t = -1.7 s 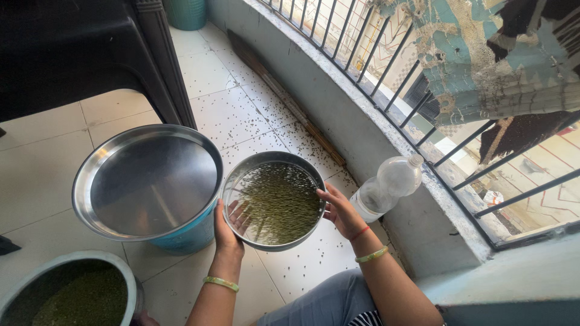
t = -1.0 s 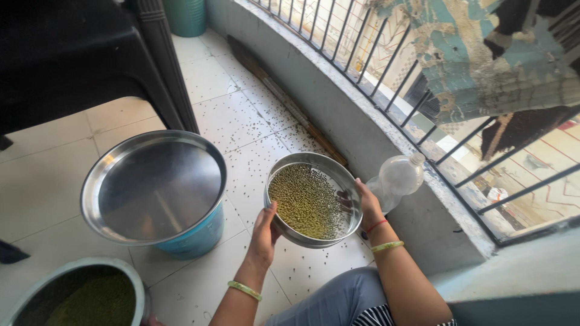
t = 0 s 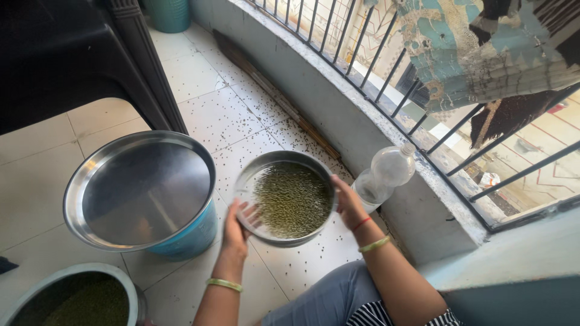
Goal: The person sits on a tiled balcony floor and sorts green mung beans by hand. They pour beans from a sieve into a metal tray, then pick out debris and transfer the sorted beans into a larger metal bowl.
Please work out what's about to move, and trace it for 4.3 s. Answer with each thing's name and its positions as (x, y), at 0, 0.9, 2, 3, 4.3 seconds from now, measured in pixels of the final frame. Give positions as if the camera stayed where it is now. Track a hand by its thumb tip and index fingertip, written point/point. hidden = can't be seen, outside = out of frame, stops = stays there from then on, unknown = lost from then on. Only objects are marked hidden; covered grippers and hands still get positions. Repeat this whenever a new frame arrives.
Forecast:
round metal sieve: (285, 198) (314, 171) (307, 218) (306, 208) (321, 125)
round steel tray: (140, 190) (140, 190) (140, 190) (157, 223) (201, 270)
blue plastic bucket: (183, 236) (183, 236) (183, 236) (192, 256) (219, 314)
left hand: (233, 200)/(248, 200) (243, 211)/(242, 191) (163, 246)/(168, 240) (160, 253)/(156, 246) (123, 242)/(126, 222)
right hand: (336, 177)/(323, 181) (353, 185)/(346, 176) (344, 221)/(337, 213) (341, 206)/(334, 201) (367, 138)/(364, 130)

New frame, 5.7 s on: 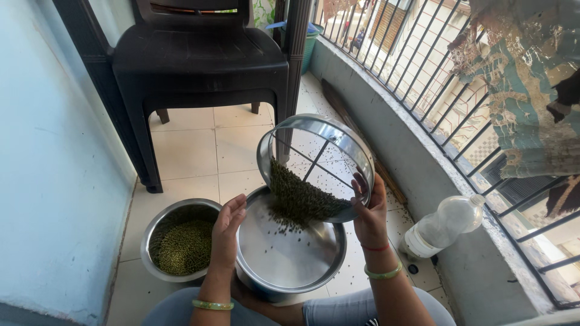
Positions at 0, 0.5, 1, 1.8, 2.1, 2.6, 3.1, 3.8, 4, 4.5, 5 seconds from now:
round metal sieve: (315, 168) (300, 184) (297, 225) (291, 235) (321, 192) (366, 160) (350, 212) (362, 233) stops
round steel tray: (290, 238) (288, 244) (288, 244) (288, 244) (288, 244) (273, 239) (272, 240) (290, 233) (296, 231) (304, 201) (299, 206)
blue plastic bucket: (279, 292) (279, 292) (279, 292) (279, 292) (279, 292) (279, 292) (279, 292) (279, 292) (290, 278) (298, 238) (287, 244)
left hand: (242, 211)/(243, 197) (254, 216)/(236, 185) (247, 217)/(241, 189) (244, 219)/(234, 190) (244, 216)/(224, 180) (230, 217)/(227, 201) (233, 217)/(232, 205) (253, 219)/(241, 208) (261, 222)/(255, 215) (271, 198)/(267, 191) (265, 206)/(261, 195)
right hand: (353, 200)/(366, 170) (345, 216)/(351, 179) (340, 232)/(338, 206) (335, 239)/(337, 223) (346, 230)/(357, 201) (369, 194)/(364, 192) (349, 231)/(339, 229) (352, 223)/(345, 223) (342, 220)/(334, 227) (341, 190)/(339, 196) (334, 199)/(332, 202)

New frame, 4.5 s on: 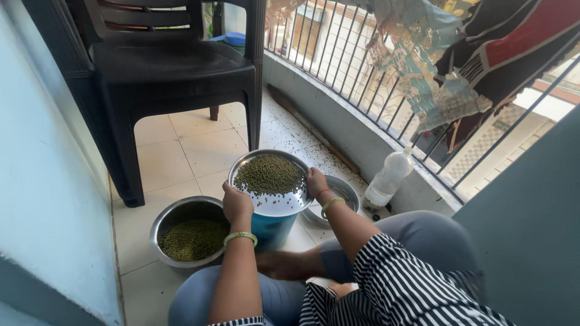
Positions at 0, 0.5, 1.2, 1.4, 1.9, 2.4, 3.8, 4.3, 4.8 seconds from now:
round steel tray: (271, 183) (266, 190) (261, 226) (264, 226) (269, 228) (266, 226) stops
blue plastic bucket: (271, 227) (261, 238) hidden hidden hidden hidden hidden hidden hidden
left hand: (235, 189)/(229, 182) (231, 200)/(223, 188) (206, 235)/(215, 221) (209, 241)/(212, 221) (219, 241)/(208, 210) (217, 243)/(202, 213) stops
right hand: (306, 163)/(305, 169) (301, 174)/(298, 177) (305, 197)/(300, 190) (306, 195)/(299, 190) (295, 213)/(275, 209) (295, 252)/(267, 239) (288, 243)/(272, 236) (278, 235)/(276, 234) (274, 245)/(273, 240)

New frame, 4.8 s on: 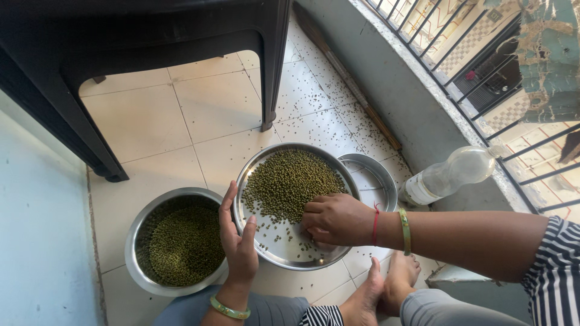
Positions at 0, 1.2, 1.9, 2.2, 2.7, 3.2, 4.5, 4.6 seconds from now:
right hand: (312, 232)/(311, 226) (266, 231)/(265, 227) (294, 228)/(296, 221) (346, 148)/(339, 142) (353, 209)/(332, 205) (340, 246)/(312, 242) (327, 252)/(304, 249) (326, 243)/(306, 240)

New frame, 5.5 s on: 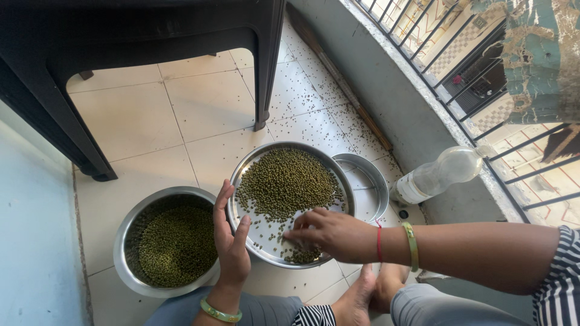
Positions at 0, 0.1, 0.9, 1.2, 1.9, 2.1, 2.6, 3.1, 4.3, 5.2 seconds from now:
right hand: (321, 246)/(285, 235) (319, 250)/(286, 249) (307, 240)/(283, 231) (297, 205)/(291, 200) (292, 209)/(290, 203) (297, 213)/(297, 208) (358, 129)/(353, 119) (317, 218)/(294, 208) (311, 221)/(289, 208) (302, 228)/(303, 222)

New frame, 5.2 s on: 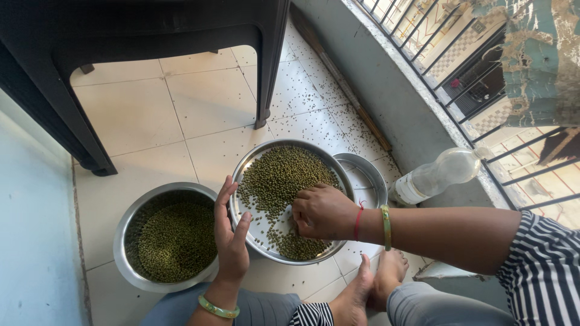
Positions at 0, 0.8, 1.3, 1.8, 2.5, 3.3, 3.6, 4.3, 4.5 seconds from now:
right hand: (302, 225)/(304, 220) (319, 185)/(310, 183) (329, 206)/(313, 200) (327, 205)/(323, 199) (311, 204)/(306, 198) (312, 201)/(311, 196) (313, 203)/(311, 198) (335, 193)/(333, 191) (350, 146)/(347, 141)

